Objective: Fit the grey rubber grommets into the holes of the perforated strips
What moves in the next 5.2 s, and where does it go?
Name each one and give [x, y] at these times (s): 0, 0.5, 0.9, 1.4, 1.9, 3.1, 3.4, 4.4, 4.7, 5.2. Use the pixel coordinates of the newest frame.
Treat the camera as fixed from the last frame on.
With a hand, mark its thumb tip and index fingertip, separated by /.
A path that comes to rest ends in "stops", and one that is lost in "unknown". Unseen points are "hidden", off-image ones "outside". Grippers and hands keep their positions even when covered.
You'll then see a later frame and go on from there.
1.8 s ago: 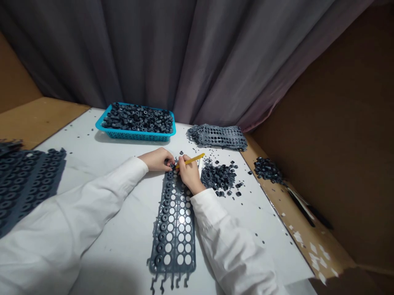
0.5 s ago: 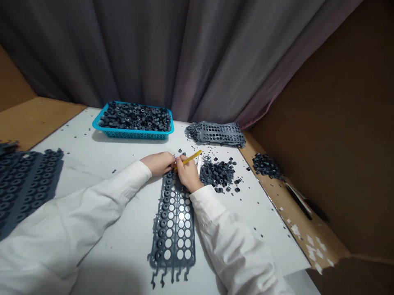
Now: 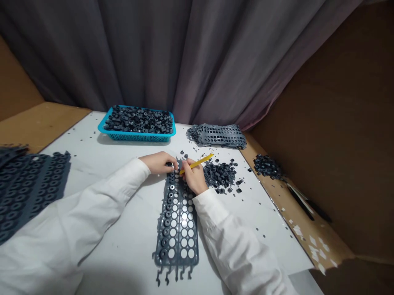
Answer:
yellow pry tool: [198, 163] [195, 170] [193, 169] [194, 169] [192, 170] [193, 172] [191, 172] [214, 174] [201, 185] [198, 179]
handful of grey rubber grommets: [169, 165] [168, 169] [171, 170] [171, 172] hidden hidden [158, 126] hidden hidden hidden
left hand: [172, 169]/[175, 171] [171, 176]/[173, 174] [173, 173]/[172, 175] [170, 176]/[173, 174] [173, 171]/[171, 174] [151, 179]/[150, 180] [164, 131]/[162, 132] [170, 156]/[168, 152] [169, 197]/[171, 191] [169, 184]/[169, 183]
right hand: [183, 160]/[183, 170] [182, 165]/[181, 176] [181, 165]/[181, 174] [182, 165]/[181, 175] [180, 166]/[179, 174] [181, 166]/[182, 176] [181, 166]/[181, 176] [195, 170]/[194, 174] [184, 187]/[183, 188] [182, 179]/[183, 182]

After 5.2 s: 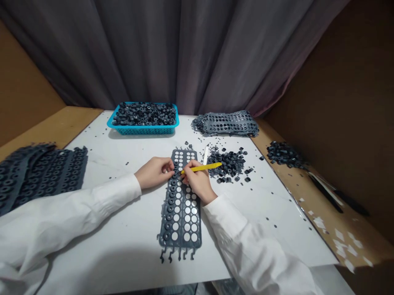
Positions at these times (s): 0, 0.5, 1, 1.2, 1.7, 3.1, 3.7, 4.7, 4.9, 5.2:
left hand: [173, 173]/[173, 172] [173, 170]/[178, 168] [175, 169]/[175, 173] [174, 169]/[173, 173] [167, 148]/[166, 148] [170, 166]/[174, 166] [173, 178]/[178, 179] [172, 169]/[173, 171] [172, 168]/[172, 173] [175, 170]/[170, 176]
right hand: [186, 168]/[186, 171] [185, 165]/[185, 168] [184, 164]/[185, 168] [185, 164]/[186, 168] [185, 166]/[186, 169] [186, 171]/[188, 175] [184, 174]/[185, 178] stops

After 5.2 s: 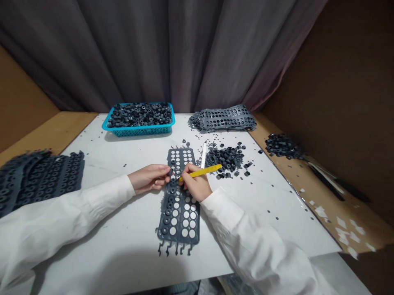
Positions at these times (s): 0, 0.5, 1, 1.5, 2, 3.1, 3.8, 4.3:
yellow pry tool: [201, 172] [199, 176] [234, 152] [203, 173] [207, 178] [188, 170] [189, 173] [193, 176]
grey perforated rubber strip: [180, 196] [180, 196] [180, 196] [180, 196] [177, 185] stops
grey rubber grommet: [170, 172] [183, 162] hidden hidden hidden hidden hidden hidden
left hand: [173, 169]/[168, 175] [185, 155]/[183, 163] [157, 111]/[161, 109] [172, 143]/[171, 139] [171, 143]/[170, 145] [166, 176]/[163, 182] [166, 173]/[167, 176] [164, 175]/[167, 176]
right hand: [184, 173]/[185, 178] [188, 161]/[201, 164] [231, 148]/[237, 147] [191, 164]/[183, 163] [196, 166]/[188, 160] [179, 172]/[178, 176] [181, 174]/[180, 178] [181, 176]/[177, 178]

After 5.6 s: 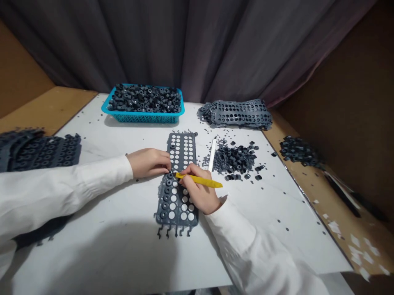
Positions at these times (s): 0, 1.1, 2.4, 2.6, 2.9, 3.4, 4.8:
yellow pry tool: [199, 179] [184, 176] [191, 170] [201, 165] [210, 169] [204, 174] [207, 175]
left hand: [169, 170]/[169, 173] [169, 178]/[163, 176] [172, 177]/[167, 179] [172, 177]/[166, 177] [169, 180]/[168, 178] [169, 175]/[171, 174] [160, 173]/[161, 170]
right hand: [186, 176]/[182, 179] [175, 172]/[173, 177] [174, 170]/[182, 166] [183, 160]/[190, 159] [192, 160]/[186, 156] [183, 175]/[184, 176] [183, 178]/[184, 180]

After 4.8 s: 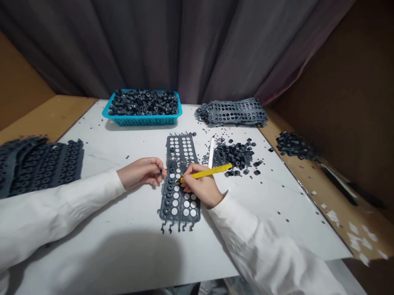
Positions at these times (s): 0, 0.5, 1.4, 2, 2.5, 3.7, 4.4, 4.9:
yellow pry tool: [207, 172] [203, 173] [202, 176] [206, 176] [205, 178] [203, 181] [201, 180] [212, 184]
handful of grey rubber grommets: [161, 172] [163, 174] [157, 170] [153, 167] [166, 177] [160, 180] [165, 179] [168, 179]
left hand: [162, 172]/[163, 169] [163, 172]/[171, 172] [173, 183]/[174, 184] [166, 169]/[169, 165] [167, 176]/[173, 175] [171, 188]/[173, 184] [171, 177]/[171, 180] [171, 176]/[171, 184]
right hand: [185, 176]/[186, 178] [183, 178]/[184, 180] [182, 178]/[184, 183] [183, 180]/[185, 182] [182, 184]/[184, 187] [181, 185]/[184, 189] [181, 184]/[184, 189] [186, 173]/[183, 173]

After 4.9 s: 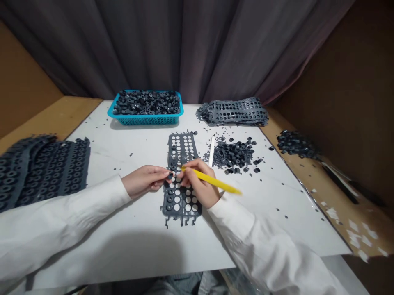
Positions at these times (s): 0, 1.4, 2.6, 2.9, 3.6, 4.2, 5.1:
yellow pry tool: [211, 180] [209, 176] [201, 185] [202, 185] [196, 198] [192, 197] [191, 200]
handful of grey rubber grommets: [169, 175] [162, 187] [158, 181] [159, 182] [157, 183] [158, 185] [151, 189]
left hand: [172, 172]/[172, 180] [168, 192]/[173, 190] [170, 183]/[169, 186] [172, 186]/[173, 188] [169, 186]/[174, 185] [166, 196]/[173, 184] [161, 194]/[159, 196]
right hand: [187, 170]/[184, 169] [187, 181]/[182, 187] [184, 186]/[184, 193] [183, 187]/[183, 193] [179, 186]/[181, 186] [179, 191]/[187, 187] [177, 195]/[186, 191]

